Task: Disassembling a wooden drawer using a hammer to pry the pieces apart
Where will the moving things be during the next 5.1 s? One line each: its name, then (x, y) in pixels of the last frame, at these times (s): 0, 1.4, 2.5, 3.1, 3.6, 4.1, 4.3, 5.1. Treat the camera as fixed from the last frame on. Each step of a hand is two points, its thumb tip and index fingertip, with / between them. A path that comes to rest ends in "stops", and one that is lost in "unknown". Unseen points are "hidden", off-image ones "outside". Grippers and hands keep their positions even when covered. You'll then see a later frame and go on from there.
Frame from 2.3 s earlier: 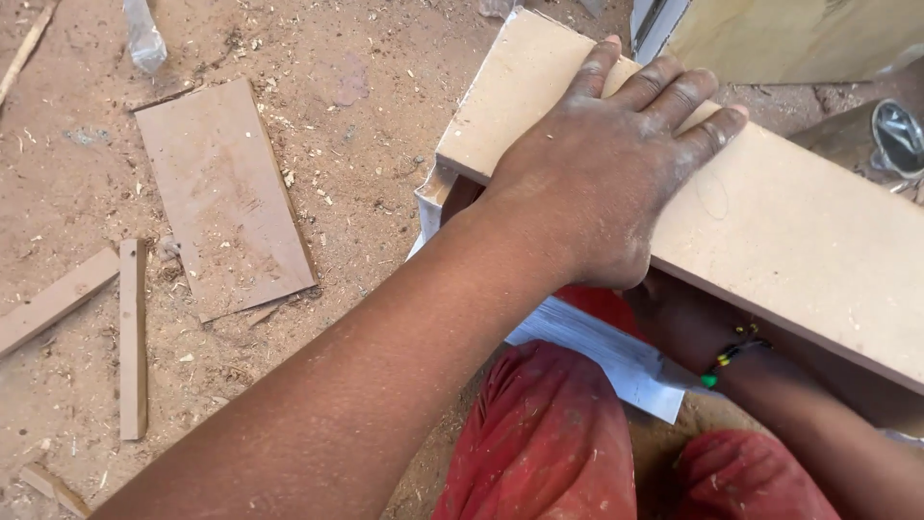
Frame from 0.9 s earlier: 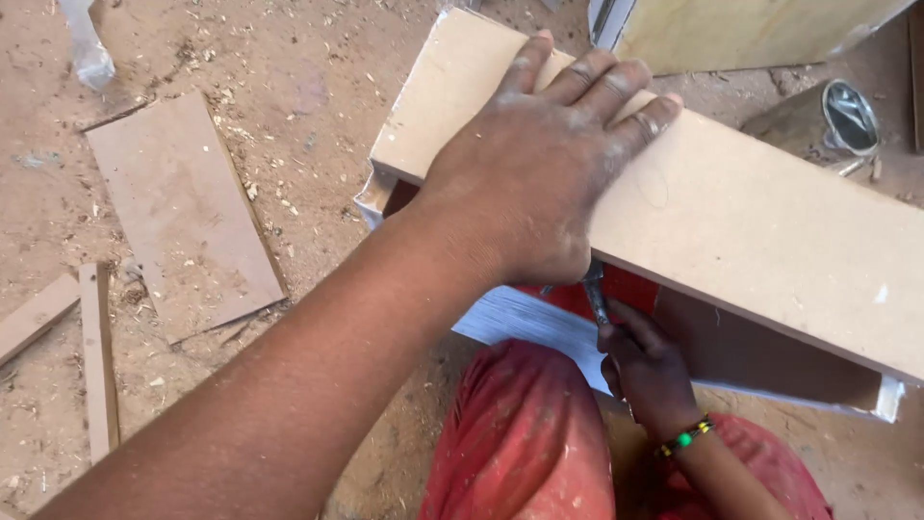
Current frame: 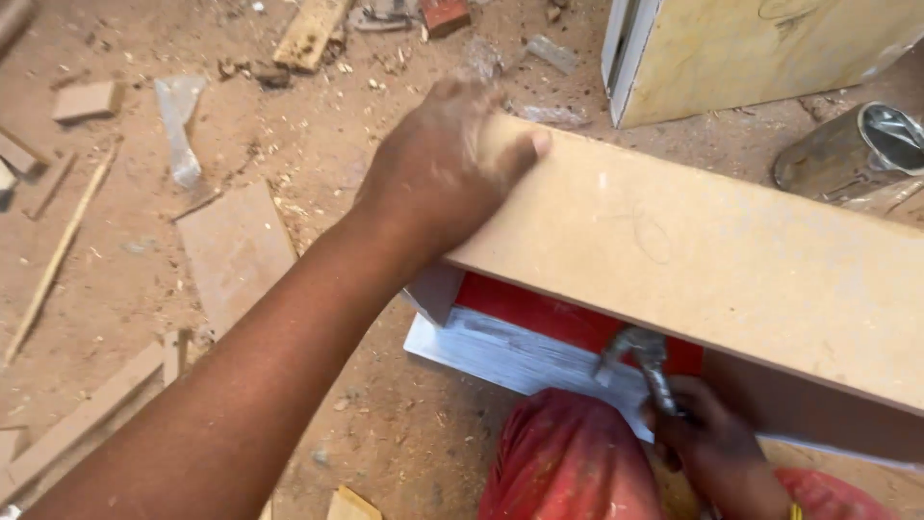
wooden drawer with white front and red inner panel: (679, 296) (674, 307) (692, 307) (681, 293) (688, 300) (677, 303) (670, 298) (644, 295)
metal claw hammer: (657, 383) (622, 327) (614, 332) (657, 351) (648, 337) (667, 367) (647, 354) (671, 444)
left hand: (542, 137)/(507, 82) (725, 208)/(667, 160) (674, 330)/(741, 163) (670, 331)/(749, 147) (680, 330)/(743, 156) (676, 322)/(737, 153) (676, 337)/(734, 157) (683, 326)/(741, 161)
right hand: (652, 408)/(650, 398) (601, 326)/(603, 329) (601, 322)/(602, 352) (655, 387)/(648, 374) (637, 343)/(641, 346) (649, 361)/(662, 328) (631, 355)/(635, 351) (667, 478)/(679, 420)

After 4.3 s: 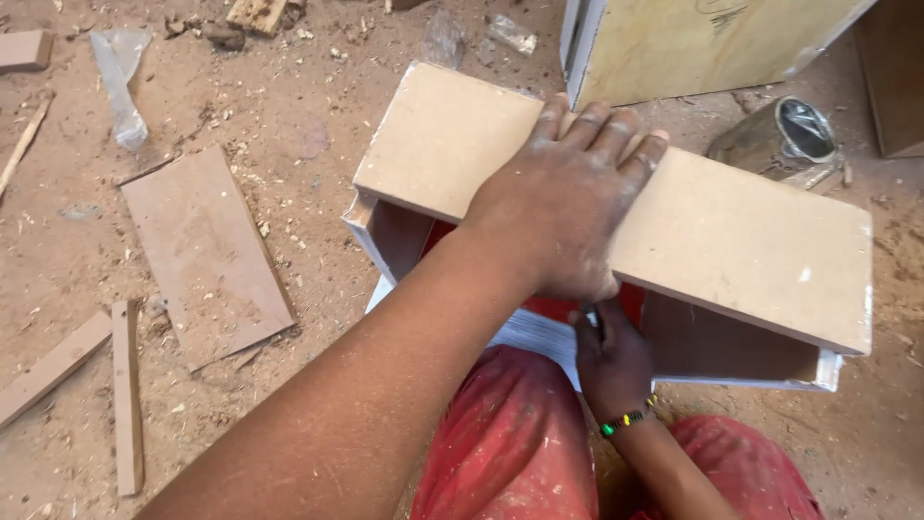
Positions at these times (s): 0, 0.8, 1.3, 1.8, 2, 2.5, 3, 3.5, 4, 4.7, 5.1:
wooden drawer with white front and red inner panel: (606, 260) (585, 257) (587, 246) (566, 272) (570, 277) (570, 267) (582, 269) (602, 269) (594, 272) stops
metal claw hammer: (592, 318) (610, 396) (614, 377) (611, 386) (627, 350) (580, 326) (591, 384) (585, 363) (584, 376) (585, 379) (571, 367)
left hand: (612, 294)/(660, 135) (616, 284)/(666, 139) (608, 316)/(668, 143) (602, 297)/(656, 146) (599, 304)/(652, 156) (599, 296)/(656, 151) (609, 322)/(662, 147) (622, 318)/(671, 151) (618, 321)/(665, 162) (610, 320)/(665, 162) (604, 319)/(665, 158)
right hand: (578, 319)/(582, 316) (606, 425)/(617, 376) (602, 401)/(617, 366) (596, 416)/(594, 383) (590, 362)/(613, 336) (576, 350)/(596, 327) (572, 419)/(567, 417) (575, 378)/(592, 422) (575, 405)/(576, 428) (593, 403)/(587, 403) (575, 388)/(571, 386)

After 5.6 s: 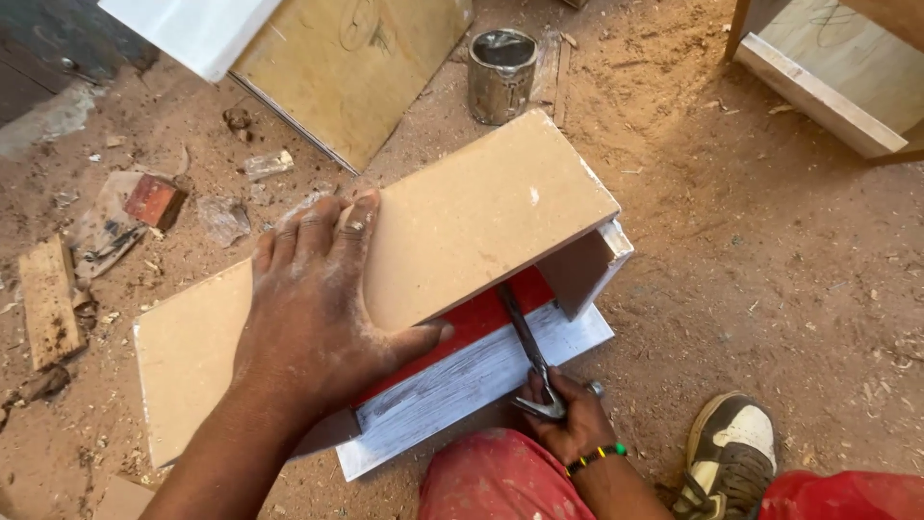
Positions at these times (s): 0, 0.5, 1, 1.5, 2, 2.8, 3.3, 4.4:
wooden drawer with white front and red inner panel: (404, 311) (401, 321) (386, 303) (408, 287) (399, 301) (415, 282) (412, 273) (436, 286)
metal claw hammer: (531, 351) (521, 332) (514, 311) (489, 295) (477, 354) (448, 375) (435, 372) (434, 447)
left hand: (445, 338)/(371, 200) (444, 337)/(375, 200) (430, 340)/(367, 205) (413, 338)/(358, 199) (438, 326)/(372, 195) (431, 300)/(359, 166) (424, 286)/(353, 159) (428, 476)/(411, 443)
right hand: (551, 374)/(554, 375) (526, 336)/(532, 334) (482, 329)/(480, 320) (479, 332)/(469, 328) (451, 393)/(466, 393) (466, 415)/(445, 376) (453, 414)/(437, 385) (440, 443)/(414, 459)

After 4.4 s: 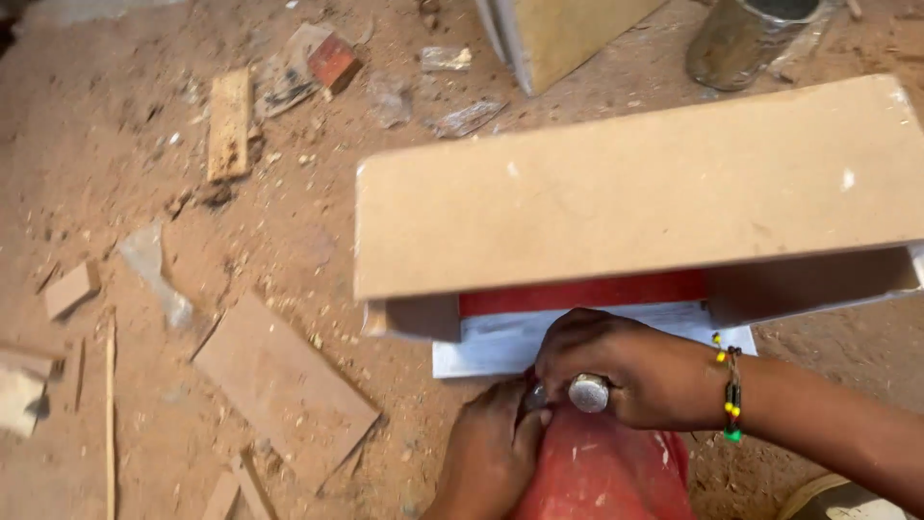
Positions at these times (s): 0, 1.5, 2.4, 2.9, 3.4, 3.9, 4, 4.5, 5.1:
wooden drawer with white front and red inner panel: (635, 238) (564, 244) (572, 231) (563, 226) (549, 220) (579, 229) (575, 229) (554, 220) (624, 237)
metal claw hammer: (570, 390) (510, 275) (511, 265) (555, 316) (516, 264) (520, 257) (512, 264) (513, 332) (544, 305)
left hand: (541, 410)/(529, 373) (407, 206)/(379, 162) (400, 202)/(383, 158) (395, 201)/(382, 153) (393, 201)/(381, 160) (387, 209)/(376, 169) (390, 210)/(378, 168) (376, 204)/(370, 165) (372, 199)/(366, 166)
right hand: (575, 389)/(550, 392) (511, 287)/(512, 295) (482, 275)/(490, 282) (502, 268)/(506, 268) (516, 261)/(515, 257) (515, 274)/(525, 282) (506, 278)/(519, 288) (530, 327)/(502, 316) (581, 322)/(574, 310)

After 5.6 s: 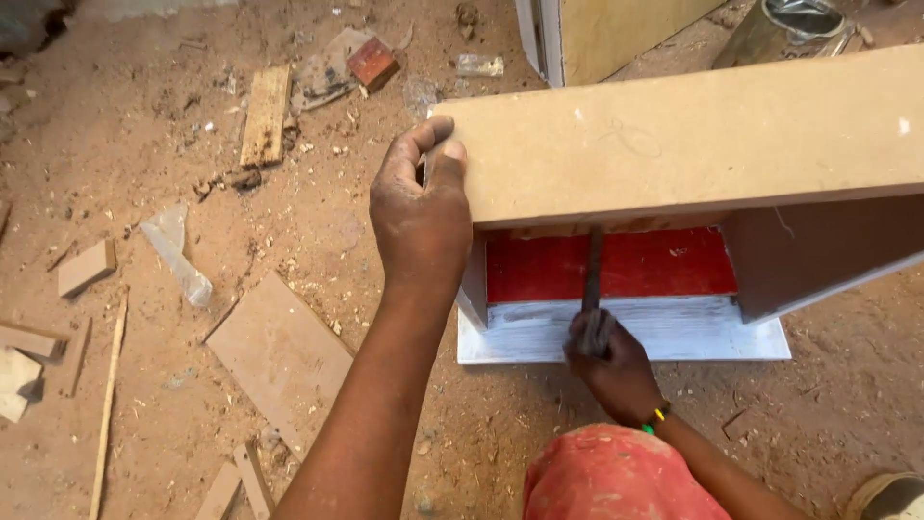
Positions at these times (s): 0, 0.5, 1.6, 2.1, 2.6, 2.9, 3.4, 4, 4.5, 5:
wooden drawer with white front and red inner panel: (671, 209) (677, 201) (645, 202) (666, 204) (670, 205) (679, 207) (666, 208) (678, 201) (665, 201) (645, 202)
metal claw hammer: (592, 289) (584, 362) (536, 294) (544, 297) (537, 329) (527, 274) (573, 352) (620, 315) (627, 329) (540, 316)
left hand: (449, 150)/(448, 126) (453, 164)/(463, 149) (472, 103)/(480, 122) (473, 113)/(480, 120) (472, 108)/(481, 123) (477, 111)/(483, 129) (470, 110)/(475, 121) (479, 110)/(488, 124) (473, 106)/(483, 120) (466, 107)/(481, 115)
right hand: (574, 360)/(570, 336) (595, 410)/(593, 355) (550, 323)/(542, 307) (553, 310)/(528, 285) (551, 369)/(548, 321) (533, 297)/(527, 262) (617, 420)/(580, 374) (637, 356)/(615, 345) (644, 352)/(646, 329) (558, 324)/(559, 309)

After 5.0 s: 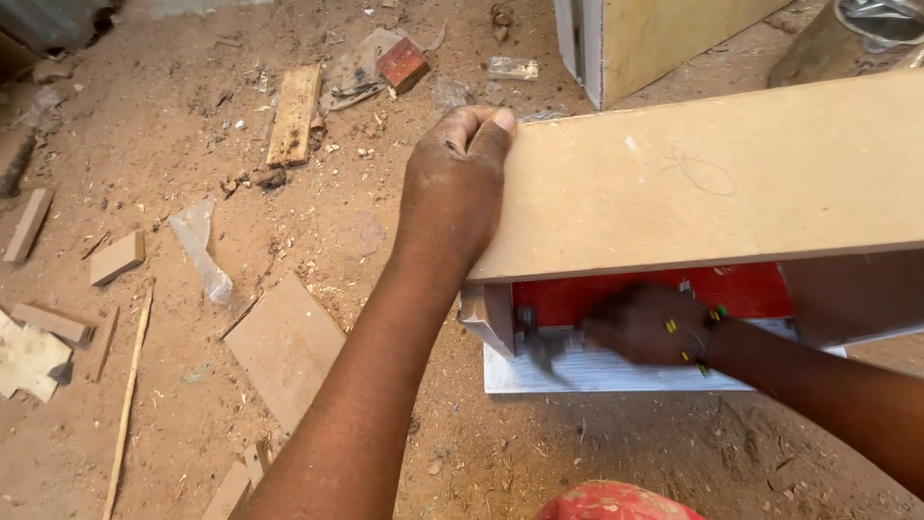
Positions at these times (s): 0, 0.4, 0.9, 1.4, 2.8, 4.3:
wooden drawer with white front and red inner panel: (700, 231) (691, 223) (702, 227) (721, 238) (734, 214) (702, 180)
metal claw hammer: (566, 339) (565, 307) (570, 318) (603, 371) (675, 292) (561, 266)
left hand: (501, 117)/(517, 126) (500, 113)/(516, 129) (500, 111)/(518, 128) (503, 114)/(519, 122) (510, 176)/(492, 189) (503, 149)/(486, 134)
right hand: (586, 350)/(587, 333) (581, 313)/(583, 309) (594, 326)/(589, 320) (604, 396)/(601, 368) (698, 313)/(674, 263) (584, 304)/(560, 271)

